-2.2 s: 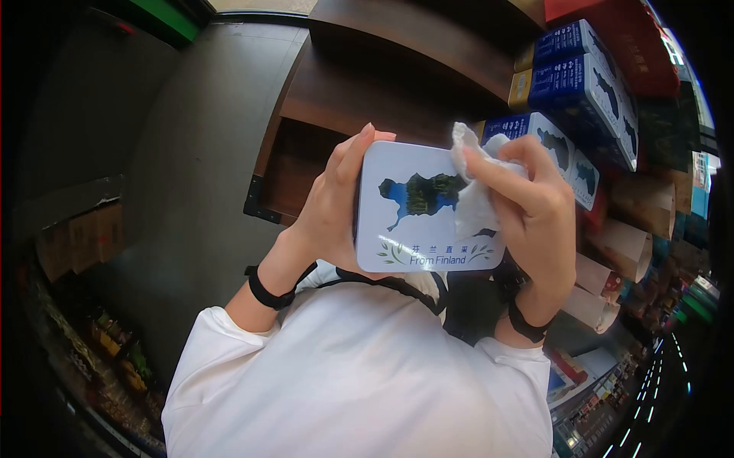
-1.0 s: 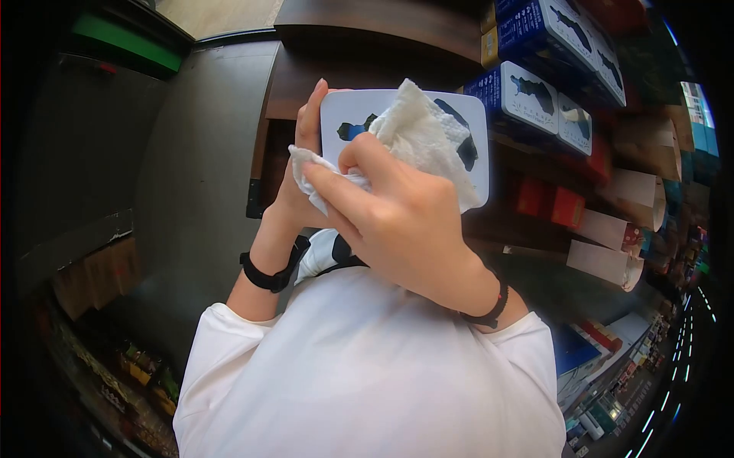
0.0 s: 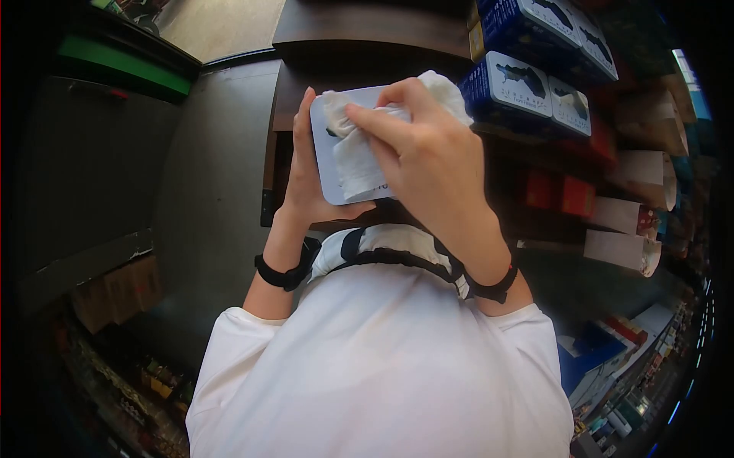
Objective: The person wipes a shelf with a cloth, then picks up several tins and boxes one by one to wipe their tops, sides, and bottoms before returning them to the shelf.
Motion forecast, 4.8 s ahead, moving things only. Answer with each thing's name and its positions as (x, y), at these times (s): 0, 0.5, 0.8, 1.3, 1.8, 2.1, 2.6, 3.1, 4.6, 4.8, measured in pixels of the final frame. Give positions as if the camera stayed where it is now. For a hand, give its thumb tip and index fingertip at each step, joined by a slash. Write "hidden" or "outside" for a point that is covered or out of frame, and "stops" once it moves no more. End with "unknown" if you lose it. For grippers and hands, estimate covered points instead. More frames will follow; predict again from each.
blue tin with white Finland map lid: (381, 144) (389, 140) (395, 144) (393, 145) (387, 143) (422, 151) (414, 145) (380, 193) (381, 169) (376, 169)
white wiping cloth: (373, 135) (422, 165) (501, 175) (615, 300) (593, 308) (581, 280) (428, 193) (426, 179) (376, 130) (336, 118)
left hand: (376, 202)/(311, 96) (381, 204)/(314, 92) (382, 206)/(314, 98) (373, 205)/(312, 99) (355, 195)/(310, 99) (388, 213)/(351, 90) (408, 196)/(441, 105) (374, 230)/(389, 134) (380, 223)/(415, 146) (380, 225)/(413, 162)
right hand: (376, 136)/(360, 116) (423, 190)/(406, 174) (518, 181)/(520, 160) (624, 332)/(632, 315) (614, 302)/(617, 290) (606, 270)/(609, 253) (435, 158)/(423, 165) (449, 174)/(429, 151) (371, 130)/(367, 136) (360, 123)/(346, 127)

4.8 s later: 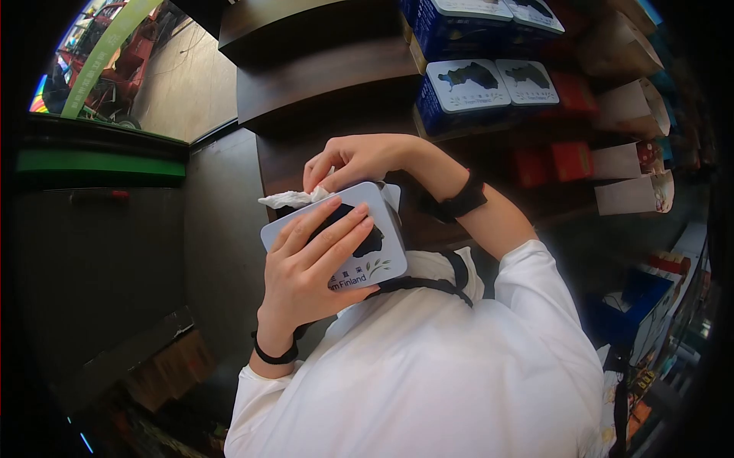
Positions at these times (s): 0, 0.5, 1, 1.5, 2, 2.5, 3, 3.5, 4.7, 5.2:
blue tin with white Finland map lid: (341, 237) (339, 234) (349, 213) (362, 229) (357, 219) (358, 213) (348, 208) (341, 207) (395, 209) hidden
white wiping cloth: (300, 198) (317, 192) (329, 153) (332, 166) (332, 160) (332, 155) (375, 163) (342, 210) hidden hidden
left hand: (363, 278)/(366, 224) (369, 273)/(376, 218) (368, 261)/(396, 207) (385, 275)/(411, 225) (383, 270)/(405, 215) (388, 262)/(405, 209) (392, 252)/(404, 194) (353, 224)/(331, 243) (448, 148)/(462, 141) unknown
right hand: (320, 198)/(313, 201) (330, 197)/(329, 197) (359, 163)/(346, 171) (357, 176)/(342, 179) (330, 184)/(326, 190) (367, 162)/(355, 173) (405, 205)/(382, 188) (420, 204)/(402, 121) (396, 187)/(379, 151) unknown

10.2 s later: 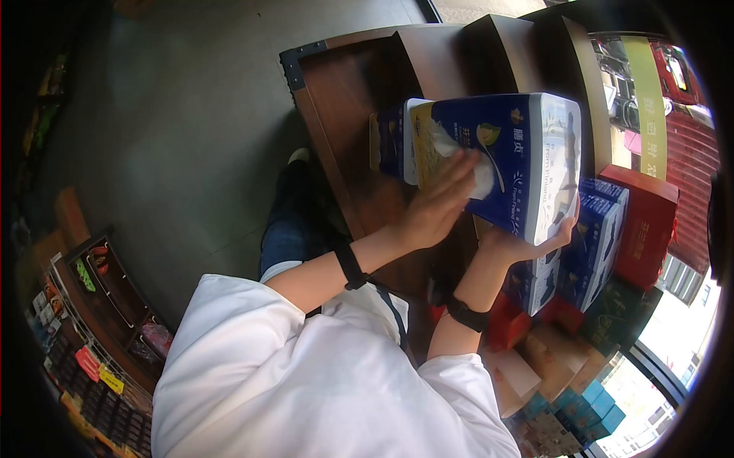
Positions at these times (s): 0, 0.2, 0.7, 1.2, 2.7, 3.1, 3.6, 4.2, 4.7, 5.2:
blue tin with white Finland map lid: (499, 163) (496, 159) (509, 151) (495, 148) (565, 196) (567, 202) (562, 200) (560, 209) (485, 146) (465, 135)
white wiping cloth: (468, 169) (425, 149) (426, 167) (428, 187) (575, 227) (552, 301) (461, 197) (429, 202) (498, 234) (506, 189)
left hand: (464, 200)/(478, 171) (429, 178)/(428, 142) (488, 211)/(520, 197) (413, 202)/(437, 165) (602, 237)/(597, 234) (513, 205)/(591, 222) (519, 188)/(586, 222) (510, 195)/(600, 219) (414, 111)/(509, 39) (386, 110)/(476, 27)
right hand: (572, 223)/(571, 188) (571, 223)/(568, 188) (572, 222)/(573, 190) (560, 211)/(562, 182) (591, 244)/(601, 215) (560, 321)/(563, 311) (487, 196)/(481, 199) (464, 196)/(450, 188) (530, 217)/(511, 214) (470, 171)/(487, 152)

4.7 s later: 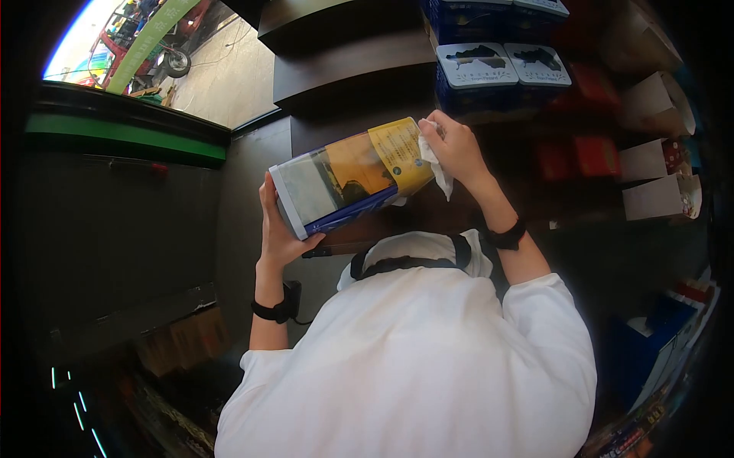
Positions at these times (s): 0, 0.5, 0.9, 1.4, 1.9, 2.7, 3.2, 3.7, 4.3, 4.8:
blue tin with white Finland map lid: (351, 179) (351, 180) (353, 182) (349, 186) (351, 185) (354, 181) (345, 184) (351, 176) (359, 181) (330, 212)
white wiping cloth: (436, 158) (383, 166) (439, 134) (426, 173) (406, 128) (435, 176) (366, 134) (351, 150) (427, 145) (339, 154)
left hand: (323, 231)/(268, 172) (328, 236)/(268, 184) (328, 233)/(275, 184) (323, 234)/(270, 187) (325, 235)/(273, 188) (326, 229)/(273, 183) (328, 230)/(271, 182) (328, 231)/(273, 181) (351, 227)/(285, 158) (340, 250)/(364, 194)
right hand: (419, 128)/(423, 138) (363, 202)/(344, 196) (439, 135)/(441, 117) (423, 168)/(422, 166) (407, 132)/(408, 127) (424, 161)/(420, 156) (359, 161)/(351, 142) (355, 173)/(342, 162) (432, 140)/(417, 126) (359, 155)/(335, 152)

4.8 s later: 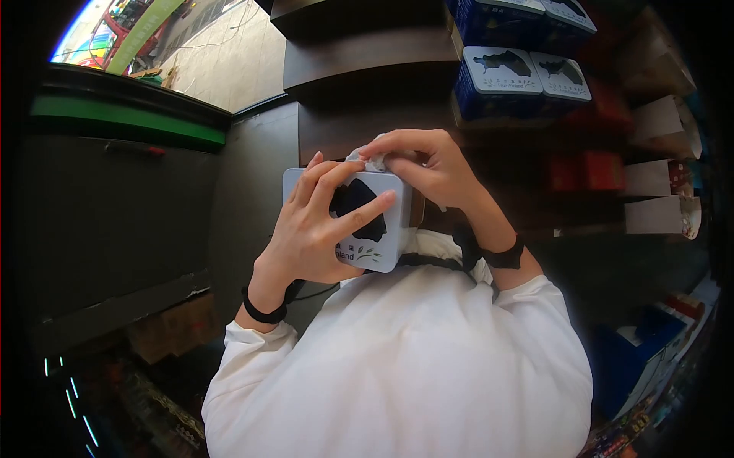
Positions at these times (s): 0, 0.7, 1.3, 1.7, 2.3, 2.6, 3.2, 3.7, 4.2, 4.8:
blue tin with white Finland map lid: (356, 218) (350, 196) (353, 195) (345, 191) (350, 182) (351, 180) (358, 179) (362, 167) (464, 180) (522, 136)
white wiping cloth: (369, 157) (354, 138) (366, 130) (368, 129) (391, 147) (390, 180) (348, 194) (298, 192) (386, 194) (489, 137)
left hand: (361, 257)/(397, 204) (367, 255)/(394, 219) (380, 245)/(410, 199) (387, 241)/(380, 147) (384, 231)/(411, 191) (381, 233)/(367, 212) (330, 218)/(361, 195) (290, 197)/(308, 178) (376, 212)/(392, 180) (510, 150)/(484, 126)
right hand: (391, 159)/(366, 154) (353, 127)/(347, 123) (369, 120)/(362, 119) (397, 151)/(381, 129) (401, 221)/(421, 163) (413, 246)/(470, 139) (384, 222)/(422, 132) (372, 256)/(432, 148) (509, 211)/(518, 157) (544, 149)/(547, 119)

